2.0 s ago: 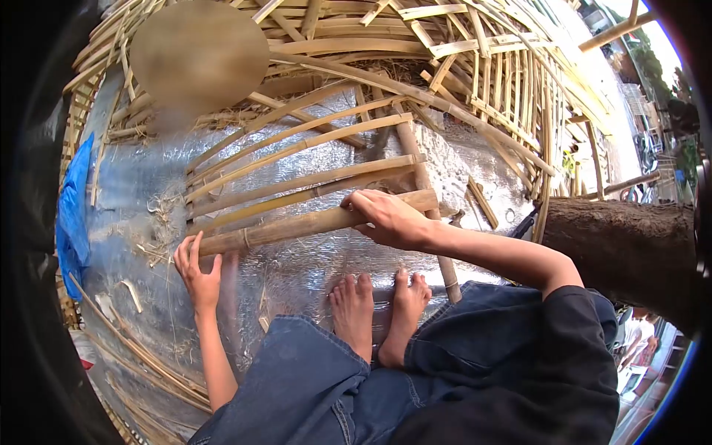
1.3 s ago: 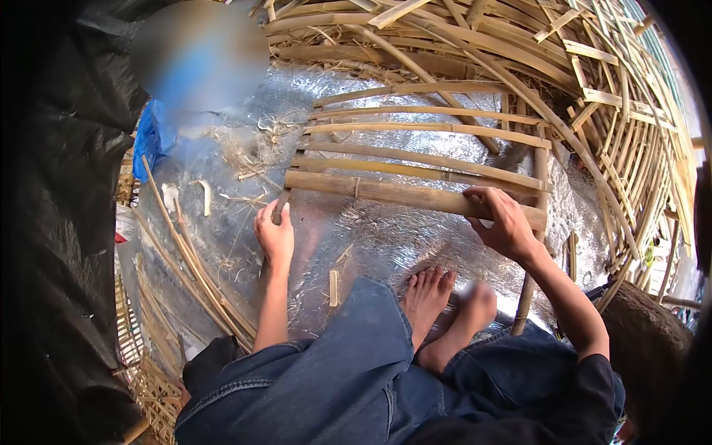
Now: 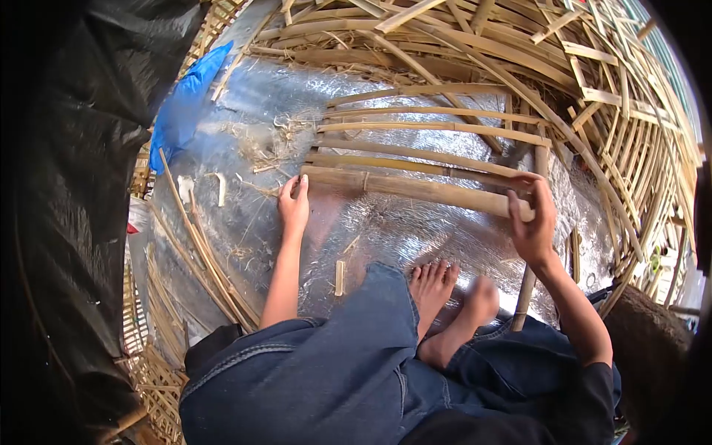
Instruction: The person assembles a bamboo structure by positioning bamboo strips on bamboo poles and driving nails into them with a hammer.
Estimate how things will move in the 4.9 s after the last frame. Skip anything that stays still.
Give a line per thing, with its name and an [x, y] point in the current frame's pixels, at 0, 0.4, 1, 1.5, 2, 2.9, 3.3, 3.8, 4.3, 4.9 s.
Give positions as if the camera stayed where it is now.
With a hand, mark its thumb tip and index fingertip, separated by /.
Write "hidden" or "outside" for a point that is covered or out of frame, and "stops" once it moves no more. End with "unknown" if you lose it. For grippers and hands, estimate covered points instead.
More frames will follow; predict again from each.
wide bamboo slat: [417, 190] [425, 190] [439, 207] [473, 218] [448, 218] [471, 220] [468, 218] [461, 219] [460, 225] [463, 229]
slatted bamboo frame: [428, 148] [428, 148] [434, 162] [463, 167] [459, 172] stops
left hand: [303, 178]/[297, 177] [305, 170]/[301, 173] [293, 178]/[294, 183] [323, 199]/[323, 201] [325, 202]/[320, 201] [327, 203]/[318, 201] [323, 200]/[317, 198] [326, 202]/[318, 195] [326, 212]/[319, 205] [322, 213]/[315, 206]
right hand: [512, 196]/[518, 184] [535, 238]/[537, 242] [541, 260]/[549, 277] [569, 250]/[570, 265] [567, 237]/[570, 238] [574, 235]/[575, 252] [570, 235]/[571, 237] [570, 233]/[569, 234] [567, 237]/[570, 238] [567, 241]/[568, 240]

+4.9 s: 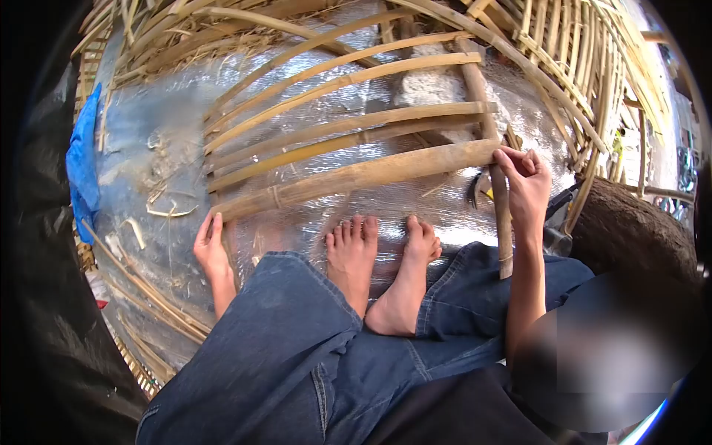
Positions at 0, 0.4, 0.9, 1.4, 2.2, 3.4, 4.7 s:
wide bamboo slat: [356, 177] [305, 191] [293, 194] [341, 179] [452, 195] [355, 203] hidden
thin yellowish bamboo strip: [500, 106] [500, 106] [500, 106] [500, 106] [500, 106] [484, 95] [593, 181]
left hand: [216, 217]/[211, 211] [219, 220]/[211, 216] [221, 221]/[214, 214] [219, 218]/[210, 213] [232, 239]/[215, 224] [361, 217]/[372, 207] [404, 211]/[420, 217]
right hand: [498, 152]/[501, 150] [502, 155]/[503, 147] [501, 153]/[503, 148] [497, 154]/[501, 151] [496, 155]/[499, 159] [524, 164]/[533, 165] [625, 293]/[632, 304]

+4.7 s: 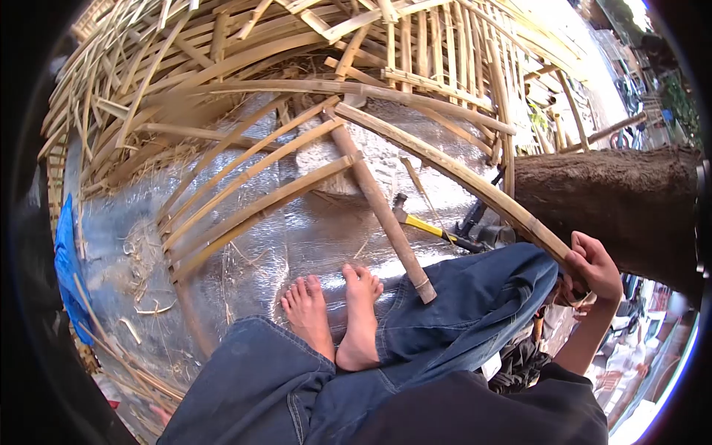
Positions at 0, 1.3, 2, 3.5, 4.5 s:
thin yellowish bamboo strip: [462, 175] [275, 239] [232, 248] [196, 175] [196, 175]
pale grey bamboo strip: hidden hidden hidden [301, 65] [479, 2]
left hand: [348, 262]/[364, 262] [203, 309]/[193, 300] [343, 270]/[359, 271] [342, 262]/[348, 257] [254, 267]/[249, 255]
right hand: [565, 251]/[582, 256] [354, 215]/[352, 199] [393, 191]/[404, 185] [434, 82]/[447, 76] [525, 160]/[526, 169]

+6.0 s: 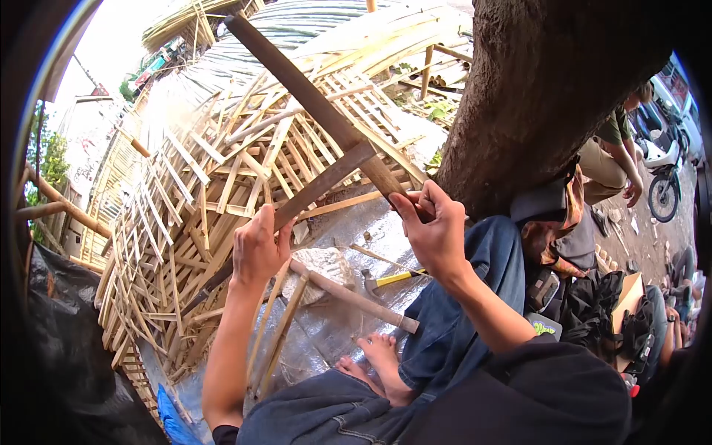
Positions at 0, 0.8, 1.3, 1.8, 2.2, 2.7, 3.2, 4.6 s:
bamboo slat with a knobby node: [339, 128] [350, 163] [353, 160] [381, 173] [310, 200] [252, 290] [250, 328] [285, 298]
long weathered bamboo strip: [278, 219] [279, 223] [281, 228] [262, 226] [280, 223] stops
left hand: [289, 219]/[274, 222] [300, 217]/[277, 229] [304, 218]/[283, 232] [282, 212]/[267, 220] [271, 226]/[268, 220] [212, 306]/[206, 279] [220, 341]/[207, 323] [286, 365]/[295, 369]
right hand: [397, 200]/[421, 217] [367, 208]/[379, 217] [370, 207]/[384, 219] [392, 219]/[409, 236] [366, 255]/[388, 262] [345, 295]/[348, 289] [329, 309]/[339, 301] [386, 226]/[390, 231]

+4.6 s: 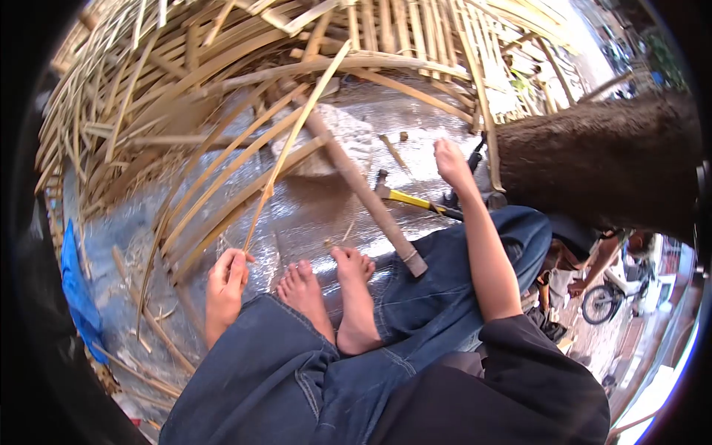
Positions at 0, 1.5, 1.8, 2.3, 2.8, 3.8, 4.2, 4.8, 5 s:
bamboo slat with a knobby node: [284, 156] [239, 240] [252, 235] [247, 238] [259, 228] [293, 108] [315, 133] [260, 138] [265, 133]
yellow-handled claw hammer: [412, 200] [412, 200] [412, 200] [412, 200] [411, 200] [409, 199] [406, 185] [406, 168] [413, 182]
left hand: [242, 255]/[251, 264] [200, 283]/[190, 271] [214, 275]/[207, 262] [219, 271]/[207, 258] [219, 269]/[210, 255] [235, 227]/[238, 227] [272, 225]/[260, 225] [240, 245]/[232, 247] [236, 236]/[233, 240]
right hand: [436, 143]/[433, 150] [391, 171]/[395, 168] [341, 168]/[344, 151] [343, 186]/[337, 169] [344, 183]/[341, 159] [422, 208]/[424, 192] [414, 196]/[418, 194] [411, 172]/[409, 189] [414, 192]/[413, 210]

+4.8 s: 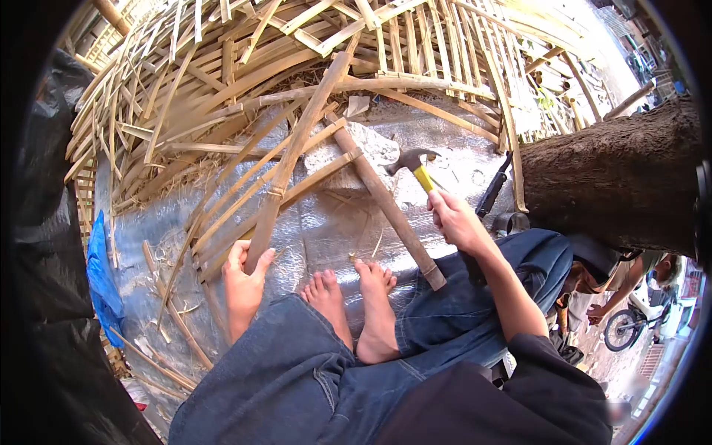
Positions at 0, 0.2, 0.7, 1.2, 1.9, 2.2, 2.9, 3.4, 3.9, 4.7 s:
bamboo slat with a knobby node: [293, 154] [298, 149] [327, 159] [377, 167] [380, 185] [376, 185] [381, 191] stops
yellow-handled claw hammer: [428, 187] [435, 200] [431, 215] [450, 201] [436, 200] [433, 196] [430, 199] [430, 199] [424, 202] [423, 192]
left hand: [269, 250]/[261, 252] [266, 241]/[263, 245] [285, 238]/[284, 240] [355, 206]/[349, 215] [361, 211]/[353, 237] [364, 207]/[353, 240] [369, 214]/[358, 255] [367, 212]/[353, 252] [362, 209]/[342, 247] [359, 208]/[339, 245]
right hand: [434, 191]/[431, 208] [435, 210]/[434, 228] [432, 224]/[430, 243] [447, 218]/[439, 226] [439, 217]/[432, 224] [434, 211]/[429, 219] [432, 215]/[431, 222] [429, 217]/[434, 225] [427, 216]/[433, 221] [426, 207]/[433, 211]

